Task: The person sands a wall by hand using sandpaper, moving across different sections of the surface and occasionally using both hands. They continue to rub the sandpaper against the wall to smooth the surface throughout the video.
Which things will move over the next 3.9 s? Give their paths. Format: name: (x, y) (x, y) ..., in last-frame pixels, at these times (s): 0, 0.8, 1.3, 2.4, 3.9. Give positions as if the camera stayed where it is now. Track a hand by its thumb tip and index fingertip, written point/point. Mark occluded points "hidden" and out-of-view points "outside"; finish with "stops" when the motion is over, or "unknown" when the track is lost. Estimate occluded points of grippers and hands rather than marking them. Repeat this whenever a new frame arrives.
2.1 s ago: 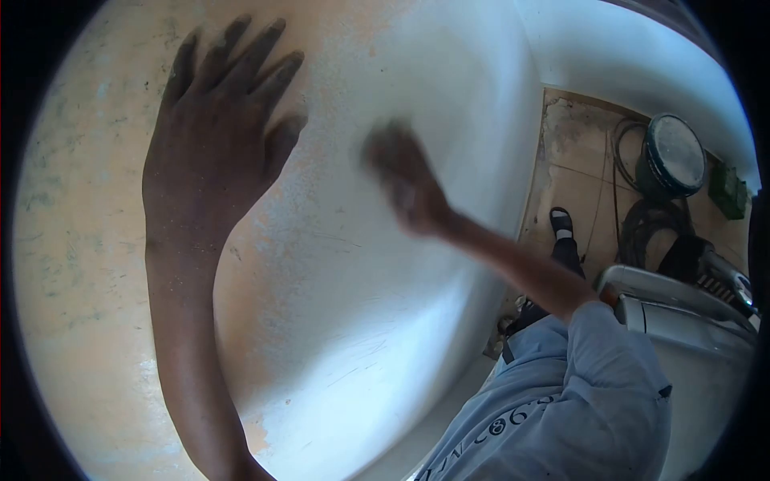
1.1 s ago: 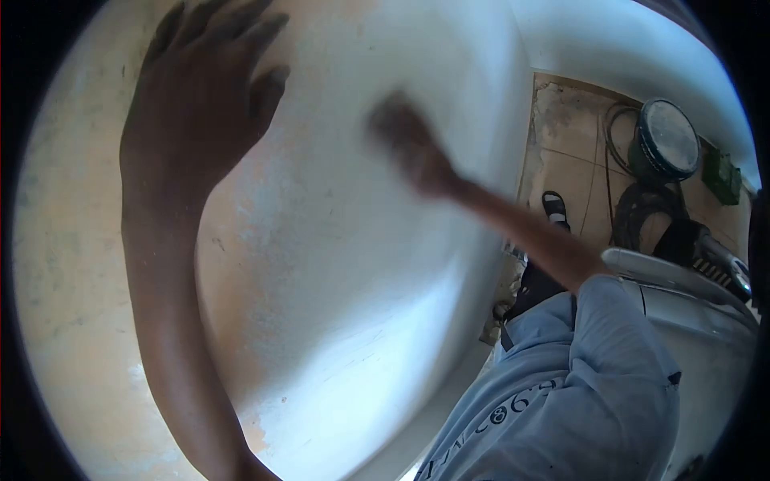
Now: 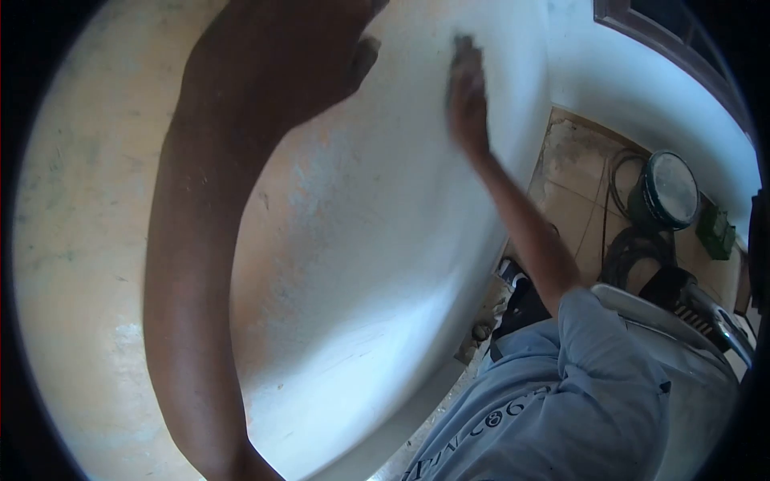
folded gray sandpaper: (462, 65) (467, 59) (461, 64) (345, 311) (377, 301)
right hand: (460, 75)/(454, 44) (458, 52)/(462, 31) (450, 65)/(460, 38) (369, 318)/(338, 312) (382, 317)/(365, 310)

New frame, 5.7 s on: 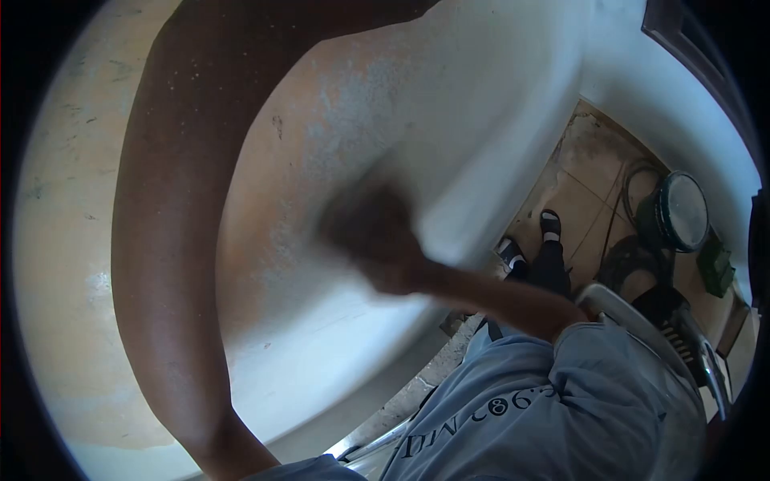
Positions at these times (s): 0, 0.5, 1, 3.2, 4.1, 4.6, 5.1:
folded gray sandpaper: (357, 209) (319, 308) (358, 233) (483, 83) (410, 167) (394, 179) (392, 175)
right hand: (348, 255)/(323, 226) (332, 341)/(298, 338) (374, 264)/(341, 246) (468, 117)/(480, 79) (420, 178)/(406, 152) (416, 201)/(392, 167) (418, 177)/(399, 146)

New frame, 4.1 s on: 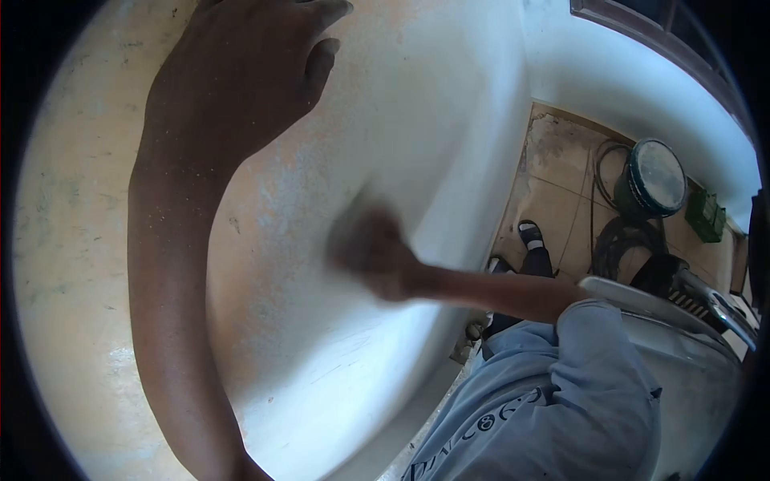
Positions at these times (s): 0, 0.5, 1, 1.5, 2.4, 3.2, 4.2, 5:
folded gray sandpaper: (357, 231) (346, 245) (343, 242) (350, 254) (372, 159) (434, 89) (375, 179) (397, 157)
left hand: (330, 29)/(335, 2) (326, 34)/(333, 3) (343, 32)/outside (318, 23)/outside (317, 24)/outside (318, 29)/(324, 2) (285, 329)/(273, 281) (243, 314)/(250, 263)
right hand: (369, 237)/(350, 219) (370, 259)/(341, 236) (367, 237)/(343, 216) (364, 221)/(339, 214) (397, 158)/(381, 130) (429, 122)/(419, 94) (372, 223)/(353, 196) (354, 269)/(332, 254)

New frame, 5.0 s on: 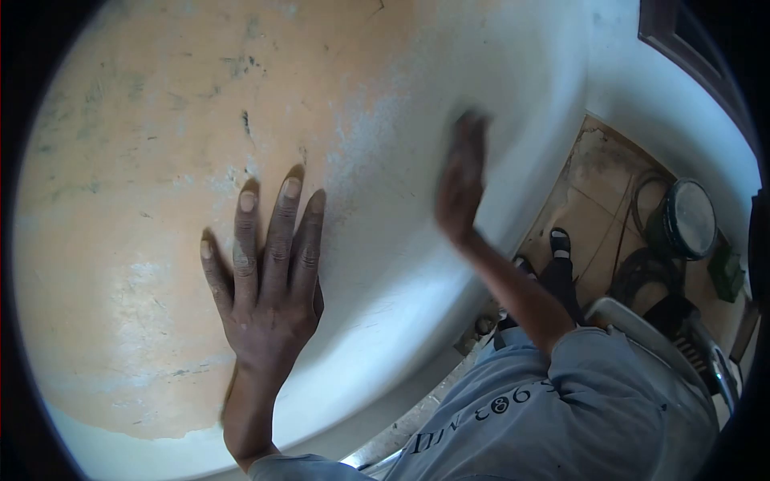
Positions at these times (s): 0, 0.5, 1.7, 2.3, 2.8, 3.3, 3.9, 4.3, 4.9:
folded gray sandpaper: (463, 135) (410, 194) (466, 111) (447, 103) (424, 178) (399, 253) (464, 133) (482, 118) (535, 3)
left hand: (292, 253)/(311, 203) (288, 252)/(311, 203) (294, 253)/(314, 205) (317, 239)/(323, 190) (387, 111)/(418, 54) (473, 28)/outside (492, 2)/outside outside (478, 1)/outside
right hand: (400, 234)/(382, 215) (396, 240)/(383, 212) (438, 169)/(427, 142) (433, 151)/(420, 122) (427, 199)/(416, 176) (417, 253)/(390, 242) (474, 152)/(459, 140) (494, 132)/(480, 112) (521, 37)/(515, 14)

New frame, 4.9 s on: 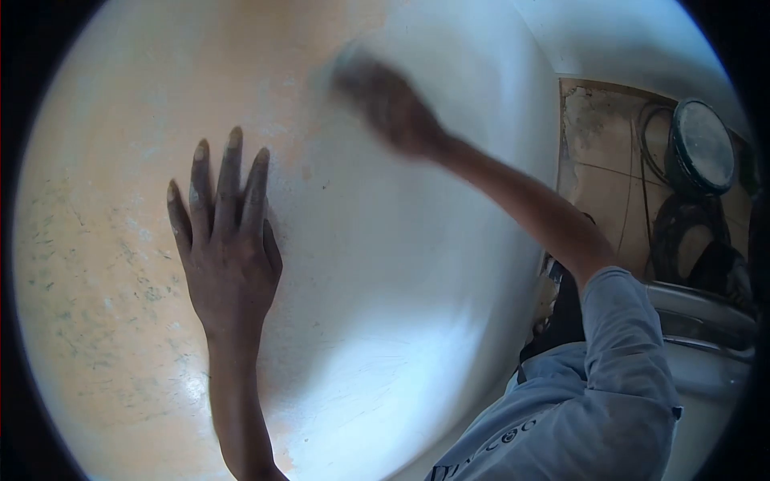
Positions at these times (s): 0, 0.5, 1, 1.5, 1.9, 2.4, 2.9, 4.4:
folded gray sandpaper: (351, 72) (368, 26) (361, 55) (345, 100) (346, 95) (363, 124) (382, 182) (348, 367)
left hand: (247, 211)/(261, 154) (242, 209)/(261, 152) (249, 209)/(253, 158) (211, 200)/(212, 155) (228, 192)/(219, 151) (264, 200)/(245, 153) (266, 207)/(245, 162) (276, 230)/(245, 186)
right hand: (362, 127)/(337, 110) (369, 66)/(350, 41) (355, 100)/(335, 79) (334, 154)/(319, 121) (340, 151)/(323, 124) (365, 184)/(347, 166) (382, 226)/(364, 205) (358, 367)/(336, 365)

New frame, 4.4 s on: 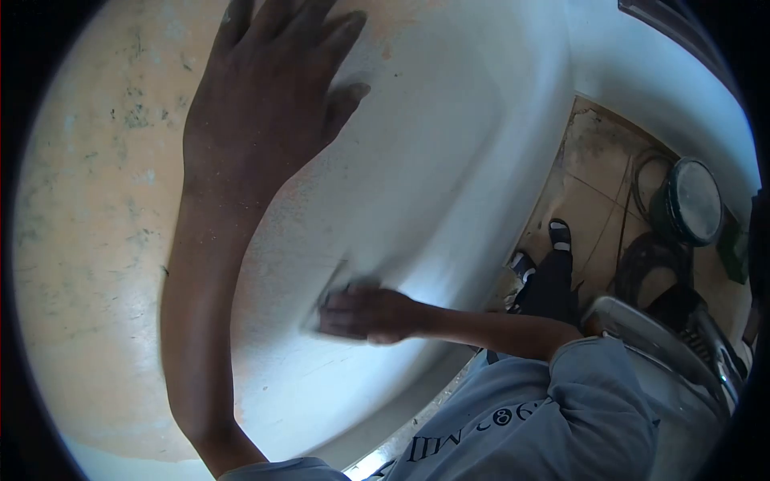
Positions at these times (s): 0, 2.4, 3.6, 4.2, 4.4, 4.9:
folded gray sandpaper: (339, 302) (455, 93) (439, 83) (457, 47) (325, 261) (278, 325)
left hand: (366, 79)/(359, 14) (407, 18)/outside outside (267, 66)/(279, 18) (228, 202)/(223, 145) (219, 391)/(189, 376)
right hand: (351, 304)/(326, 298) (455, 127)/(442, 95) (450, 109)/(428, 91) (440, 76)/(443, 45) (345, 283)/(323, 268) (299, 349)/(281, 332)

